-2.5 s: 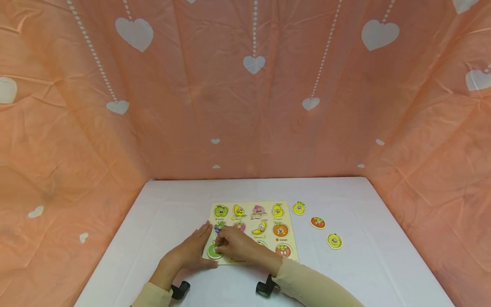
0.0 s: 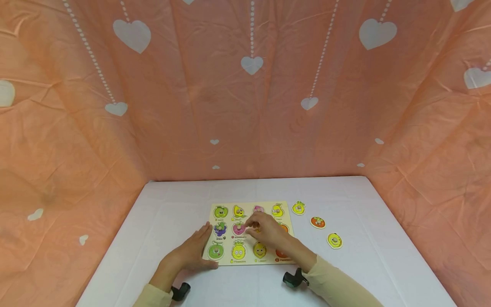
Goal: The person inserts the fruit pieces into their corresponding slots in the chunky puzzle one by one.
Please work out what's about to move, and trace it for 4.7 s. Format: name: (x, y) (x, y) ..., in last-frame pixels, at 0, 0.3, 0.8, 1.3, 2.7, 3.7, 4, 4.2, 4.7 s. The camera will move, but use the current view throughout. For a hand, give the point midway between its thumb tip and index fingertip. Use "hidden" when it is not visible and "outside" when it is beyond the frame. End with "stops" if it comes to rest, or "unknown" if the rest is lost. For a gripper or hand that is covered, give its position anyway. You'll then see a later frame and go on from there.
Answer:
right hand: (242, 231) (251, 226) (262, 220) (274, 213) (296, 206) stops

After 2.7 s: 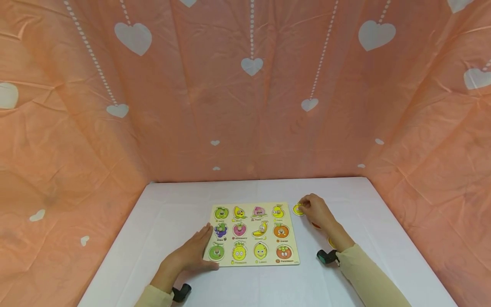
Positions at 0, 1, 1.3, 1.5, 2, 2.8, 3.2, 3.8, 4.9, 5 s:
yellow pineapple puzzle piece: (299, 210) (299, 209) (299, 208) (299, 208) (296, 208) (286, 210) (279, 213) (269, 221) (251, 244) (249, 245)
right hand: (297, 207) (297, 209) (297, 209) (297, 209) (294, 207) (283, 209) (278, 213) (267, 222) (248, 244) (246, 245)

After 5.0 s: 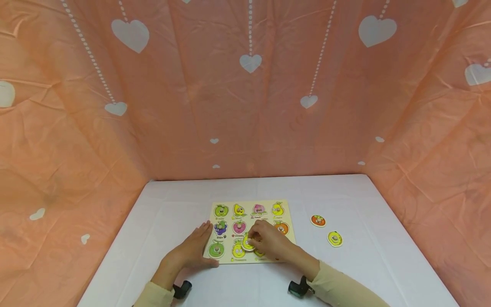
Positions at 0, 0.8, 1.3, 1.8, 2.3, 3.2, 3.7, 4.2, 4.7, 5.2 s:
yellow pineapple puzzle piece: (249, 243) (240, 247) stops
right hand: (246, 243) (238, 248) (236, 248) (236, 249) (237, 249) (249, 239) (264, 232) (281, 229) (300, 226) (314, 228)

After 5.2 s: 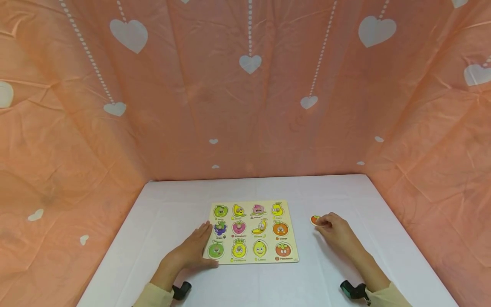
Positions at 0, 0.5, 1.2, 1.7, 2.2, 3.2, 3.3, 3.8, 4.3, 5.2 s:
yellow lemon puzzle piece: (334, 239) (334, 239) (334, 239) (334, 240) (332, 237) (311, 231) (309, 230) (298, 228) (285, 231) (267, 240)
right hand: (314, 228) (323, 231) (328, 239) (332, 240) (329, 237) (309, 231) (306, 231) (296, 230) (284, 232) (264, 241)

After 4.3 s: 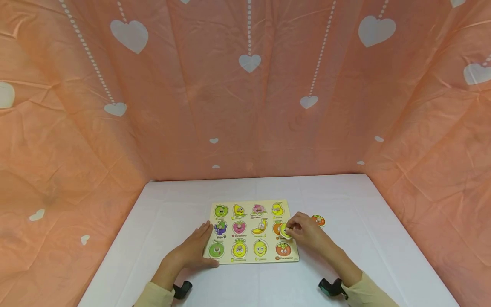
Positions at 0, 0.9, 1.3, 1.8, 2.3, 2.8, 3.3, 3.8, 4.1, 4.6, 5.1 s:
yellow lemon puzzle piece: (285, 230) (267, 239) (262, 244) (260, 246) stops
right hand: (284, 232) (264, 241) (259, 245) (256, 248) (256, 249) (256, 249) (256, 249) (258, 248) (263, 245) (275, 239) (290, 229)

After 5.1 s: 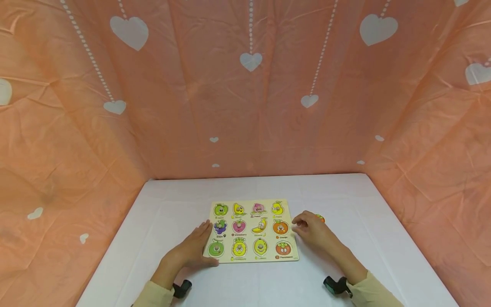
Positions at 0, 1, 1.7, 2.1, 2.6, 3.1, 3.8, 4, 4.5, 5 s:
red-orange persimmon puzzle piece: (320, 218) (318, 219) (318, 219) (317, 219) (315, 220) (308, 221) (298, 227) (295, 229) (289, 236) (284, 242)
right hand: (290, 228) (314, 221) (315, 221) (316, 221) (313, 222) (307, 223) (297, 229) (293, 231) (286, 237) (283, 244)

